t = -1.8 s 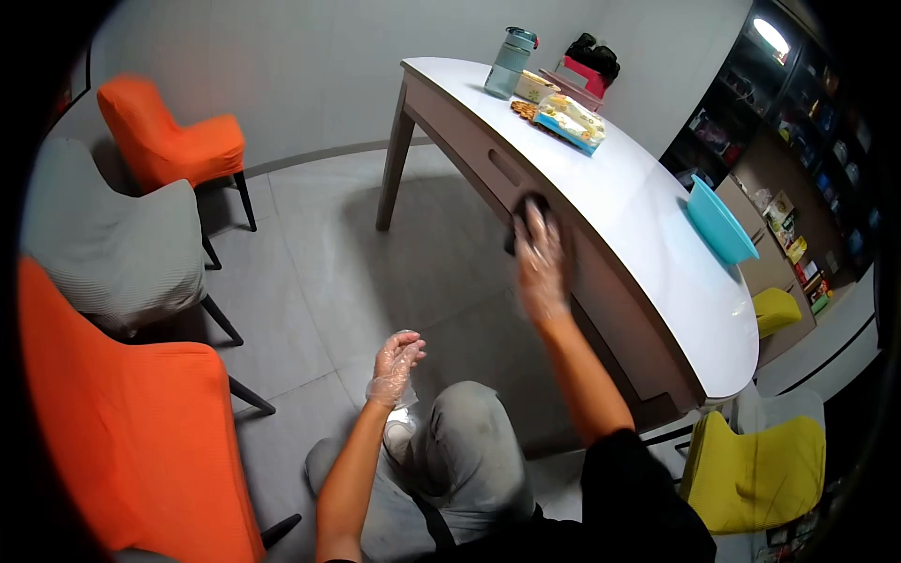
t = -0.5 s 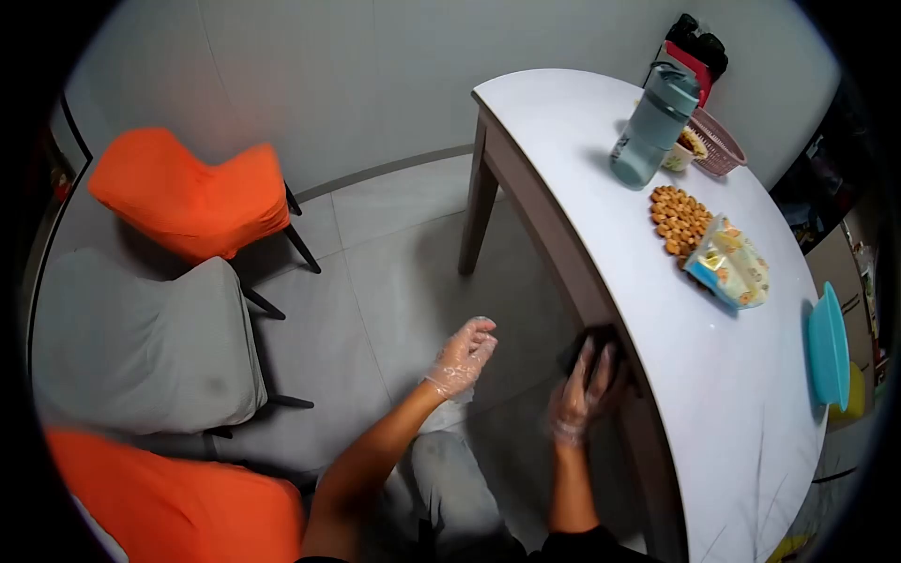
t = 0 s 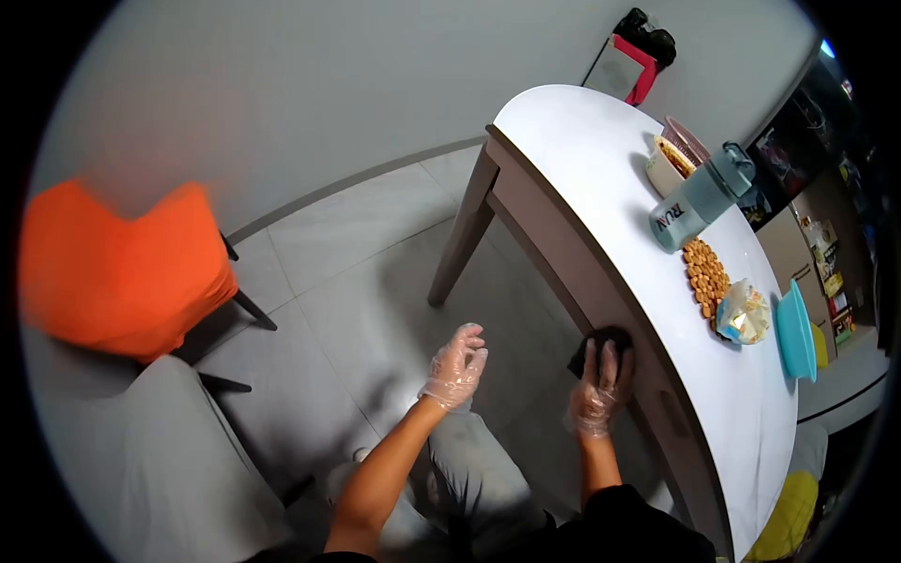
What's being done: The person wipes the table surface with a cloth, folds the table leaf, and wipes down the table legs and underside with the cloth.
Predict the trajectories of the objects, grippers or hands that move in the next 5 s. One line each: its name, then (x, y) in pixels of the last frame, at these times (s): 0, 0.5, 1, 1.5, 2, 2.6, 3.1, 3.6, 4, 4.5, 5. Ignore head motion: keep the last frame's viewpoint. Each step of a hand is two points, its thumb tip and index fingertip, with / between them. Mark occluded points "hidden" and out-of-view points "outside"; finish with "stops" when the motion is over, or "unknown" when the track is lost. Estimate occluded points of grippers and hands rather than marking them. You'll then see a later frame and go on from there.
dark grey and yellow cloth: (601, 350) (514, 187) (532, 236) (556, 276) (480, 155) (591, 301) (480, 263) (463, 255) (448, 251) (458, 249) (455, 256)
left hand: (483, 356)/(478, 331) (438, 273)/(426, 246) (394, 271)/(395, 248) (402, 276)/(410, 260) (411, 295)/(421, 280) (468, 237)/(460, 200) (460, 226)/(458, 208) (455, 250)/(476, 226) (443, 222)/(456, 215) (450, 253)/(462, 226) (447, 231)/(453, 233)
right hand: (596, 371)/(591, 338) (511, 207)/(502, 181) (523, 257)/(520, 223) (548, 298)/(544, 262) (478, 178)/(472, 158) (576, 316)/(578, 287) (473, 272)/(493, 251) (498, 255)/(481, 239) (472, 257)/(465, 255) (468, 253)/(471, 246) (474, 265)/(475, 254)

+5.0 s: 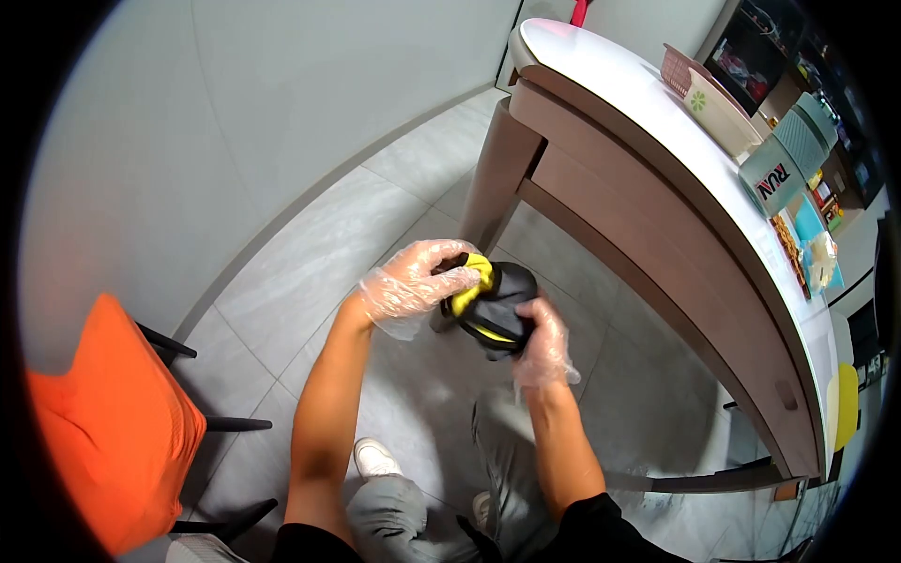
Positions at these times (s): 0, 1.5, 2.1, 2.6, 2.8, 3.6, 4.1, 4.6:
dark grey and yellow cloth: (491, 301) (495, 327) (467, 307) (498, 337) (489, 309) (475, 236) (486, 203) (494, 202)
left hand: (475, 272)/(480, 269) (481, 332)/(482, 278) (444, 288)/(461, 266) (499, 311)/(493, 286) (502, 293)/(494, 284) (393, 175)/(386, 173) (465, 165)/(445, 137) (473, 176)/(483, 158)
right hand: (521, 303)/(511, 283) (488, 301)/(495, 293) (498, 290)/(501, 280) (504, 282)/(509, 289) (514, 282)/(517, 278) (561, 268)/(565, 256) (559, 194)/(542, 185) (469, 203)/(524, 184)

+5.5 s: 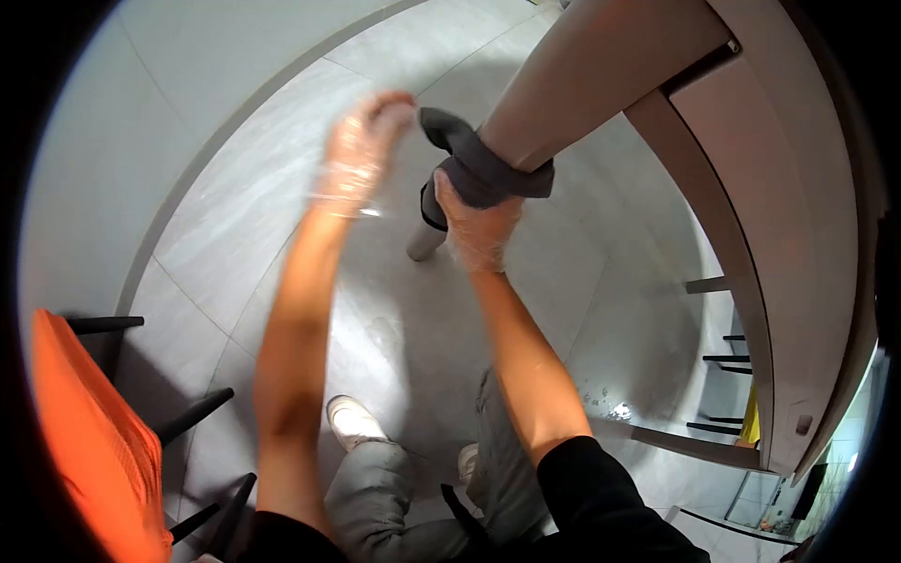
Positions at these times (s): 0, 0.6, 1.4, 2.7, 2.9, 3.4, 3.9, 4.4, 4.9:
dark grey and yellow cloth: (483, 172) (460, 215) (453, 232) (438, 267) (439, 264) (437, 268) (445, 251) (495, 224) (602, 154)
left hand: (410, 109)/(411, 98) (509, 545)/(605, 403) (488, 536)/(607, 413) (421, 259)/(409, 238) (419, 259)/(408, 238) (422, 261)/(413, 252) (423, 237)/(419, 231) (476, 194)/(455, 178) (578, 84)/(553, 44)
right hand: (437, 174)/(498, 158) (440, 203)/(484, 183) (436, 200)/(470, 185) (411, 265)/(424, 250) (414, 263)/(427, 247) (415, 256)/(426, 241) (430, 217)/(441, 206) (463, 176)/(482, 153) unknown

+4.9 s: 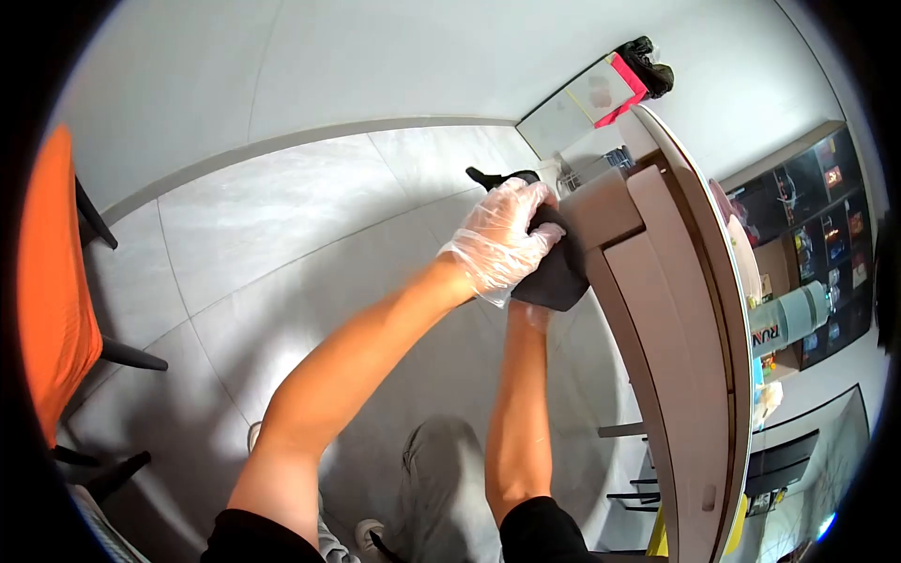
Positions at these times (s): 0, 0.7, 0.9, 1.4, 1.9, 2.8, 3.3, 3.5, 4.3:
dark grey and yellow cloth: (553, 267) (477, 285) (451, 297) (400, 332) (389, 342) (405, 334) (531, 295) (531, 308) (540, 338)
left hand: (552, 232)/(548, 210) (477, 253)/(474, 240) (449, 268)/(447, 258) (385, 305)/(385, 301) (364, 338)/(368, 332) (386, 310)/(387, 303) (514, 268)/(520, 245) (519, 327)/(529, 311) (574, 332)/(546, 280)

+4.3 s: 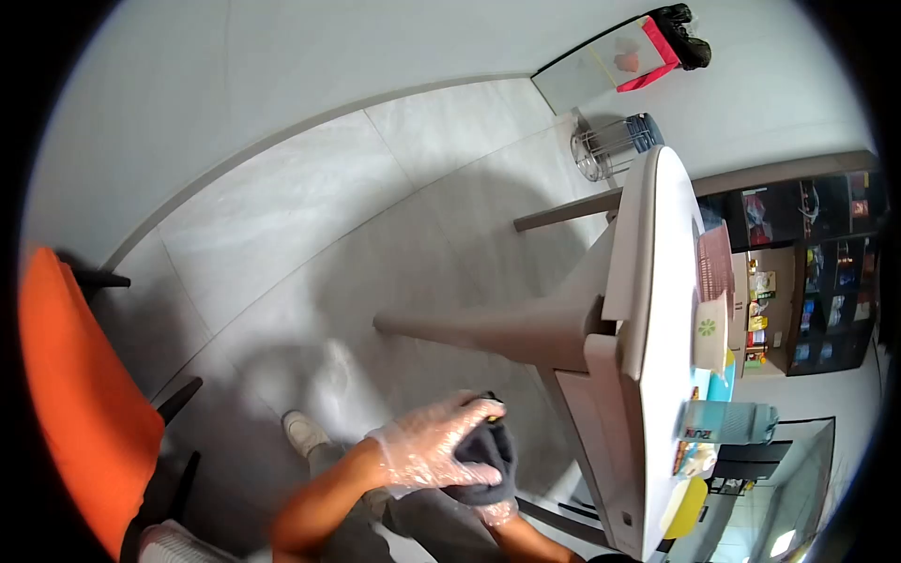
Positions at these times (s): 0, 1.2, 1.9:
dark grey and yellow cloth: (483, 453) (593, 256) (589, 264)
left hand: (497, 473)/(495, 415) (595, 255)/(589, 227) (590, 292)/(612, 266)
right hand: (440, 471)/(464, 423) (660, 208)/(673, 191) (654, 202)/(664, 190)

